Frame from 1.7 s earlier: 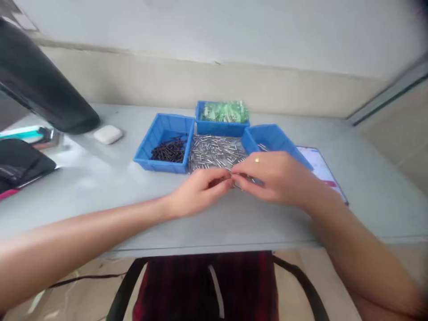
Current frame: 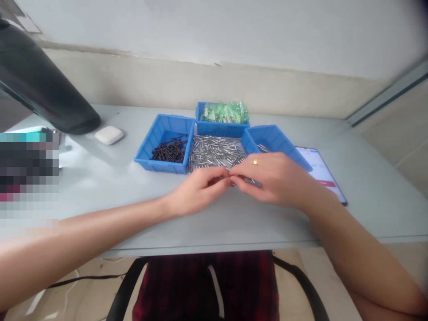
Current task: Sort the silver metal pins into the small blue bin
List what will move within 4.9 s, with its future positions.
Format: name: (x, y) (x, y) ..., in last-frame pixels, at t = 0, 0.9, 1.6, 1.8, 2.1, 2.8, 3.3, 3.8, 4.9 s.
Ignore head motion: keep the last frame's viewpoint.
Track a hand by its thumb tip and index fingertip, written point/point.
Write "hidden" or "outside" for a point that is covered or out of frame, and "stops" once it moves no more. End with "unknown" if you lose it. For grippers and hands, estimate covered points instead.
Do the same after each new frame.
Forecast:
silver metal pin: (229, 175) (231, 166) (254, 142) (259, 143) (257, 142) hidden hidden hidden hidden
left hand: (230, 182)/(224, 193) (236, 175)/(225, 183) (229, 165)/(229, 184) (232, 169)/(231, 185) (233, 172)/(231, 187) (233, 174)/(230, 189) (233, 177)/(227, 191) (234, 178)/(228, 191) (233, 182)/(230, 187)
right hand: (236, 180)/(234, 180) (231, 179)/(222, 167) (258, 146)/(255, 146) (261, 144)/(260, 145) (261, 145)/(262, 151) (260, 145)/(256, 145) (247, 152)/(241, 143) (234, 179)/(235, 183) (240, 168)/(230, 171)

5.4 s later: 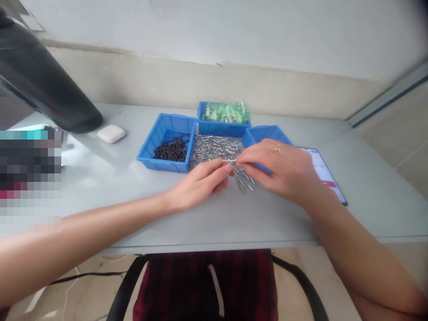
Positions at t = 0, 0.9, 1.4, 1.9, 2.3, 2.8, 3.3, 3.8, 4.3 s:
right hand: (247, 165)/(236, 166) (240, 170)/(230, 167) stops

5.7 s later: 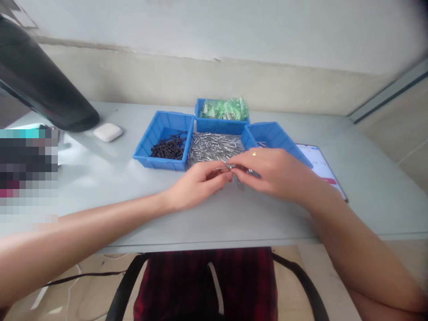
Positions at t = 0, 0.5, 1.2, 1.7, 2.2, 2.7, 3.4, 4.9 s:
left hand: (233, 175)/(226, 186) (233, 176)/(227, 186) (230, 165)/(227, 173) (232, 168)/(226, 180) (232, 167)/(224, 180) (231, 167)/(224, 184) (230, 167)/(221, 186) (232, 205)/(232, 206)
right hand: (238, 171)/(231, 168) (238, 170)/(231, 169) (237, 169)/(231, 168) (231, 176)/(236, 174) (233, 179)/(233, 172) (231, 181)/(238, 174) (232, 179)/(223, 158) (262, 149)/(254, 150)

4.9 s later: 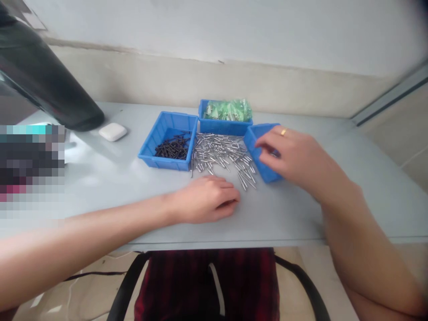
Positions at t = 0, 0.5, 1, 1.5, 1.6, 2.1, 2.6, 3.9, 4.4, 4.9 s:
left hand: (235, 205)/(234, 206) (235, 207)/(233, 206) (235, 212)/(231, 213) (236, 212)/(231, 215) (236, 211)/(230, 214) (236, 212)/(229, 213) (231, 196)/(235, 201) (229, 161)/(224, 180) stops
right hand: (265, 150)/(256, 151) (264, 144)/(257, 144) (225, 178)/(224, 180) (223, 181)/(215, 178) (224, 181)/(219, 180) (225, 183)/(221, 183) (233, 164)/(219, 150) (236, 166)/(223, 152) (238, 162)/(229, 154) (239, 163)/(233, 162)

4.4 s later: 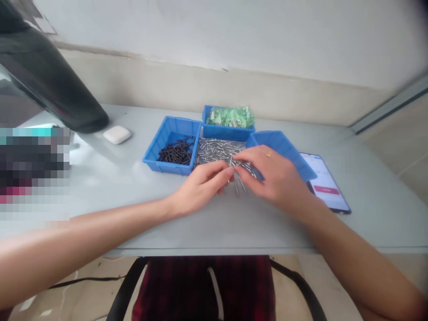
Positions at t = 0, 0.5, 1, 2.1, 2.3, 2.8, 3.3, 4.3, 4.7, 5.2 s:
left hand: (233, 169)/(228, 186) (234, 168)/(228, 183) (235, 166)/(231, 174) (237, 169)/(231, 180) (239, 172)/(235, 172) (238, 171)/(235, 171) (236, 168)/(234, 174) (234, 168)/(232, 176) stops
right hand: (241, 168)/(233, 160) (242, 168)/(236, 167) (234, 183)/(235, 186) (242, 174)/(240, 176) (245, 170)/(246, 176) (240, 173)/(242, 179) (239, 174)/(241, 179) (233, 178)/(235, 184) (237, 174)/(238, 178) (243, 168)/(242, 171)

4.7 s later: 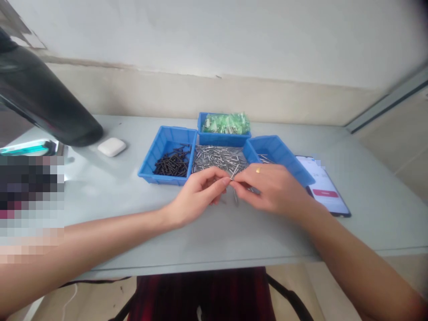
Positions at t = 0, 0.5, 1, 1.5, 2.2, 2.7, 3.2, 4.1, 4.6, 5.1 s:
silver metal pin: (235, 172) (236, 172) (232, 176) (233, 177) (221, 184) (224, 173) (221, 165) hidden hidden hidden
blue bin of silver pins: (276, 158) (276, 158) (276, 158) (276, 158) (276, 158) (276, 158) (276, 158) (273, 160) (263, 151) (263, 150)
blue bin of black pins: (170, 156) (170, 156) (170, 156) (170, 156) (170, 156) (170, 156) (170, 156) (172, 152) (174, 145) (175, 143)
left hand: (232, 180)/(230, 187) (234, 181)/(230, 188) (233, 183)/(229, 189) (232, 182)/(228, 189) (224, 184)/(222, 192) (223, 177)/(220, 177) (228, 171)/(225, 174) (192, 180)/(196, 175) (194, 171)/(196, 165) (199, 168)/(201, 162)
right hand: (236, 185)/(238, 188) (241, 179)/(240, 181) (240, 178)/(233, 173) (240, 178)/(233, 172) (236, 188)/(228, 187) (230, 184)/(225, 183) (223, 174)/(214, 160) (257, 181)/(261, 160) (251, 164)/(247, 149) (244, 158)/(244, 143)

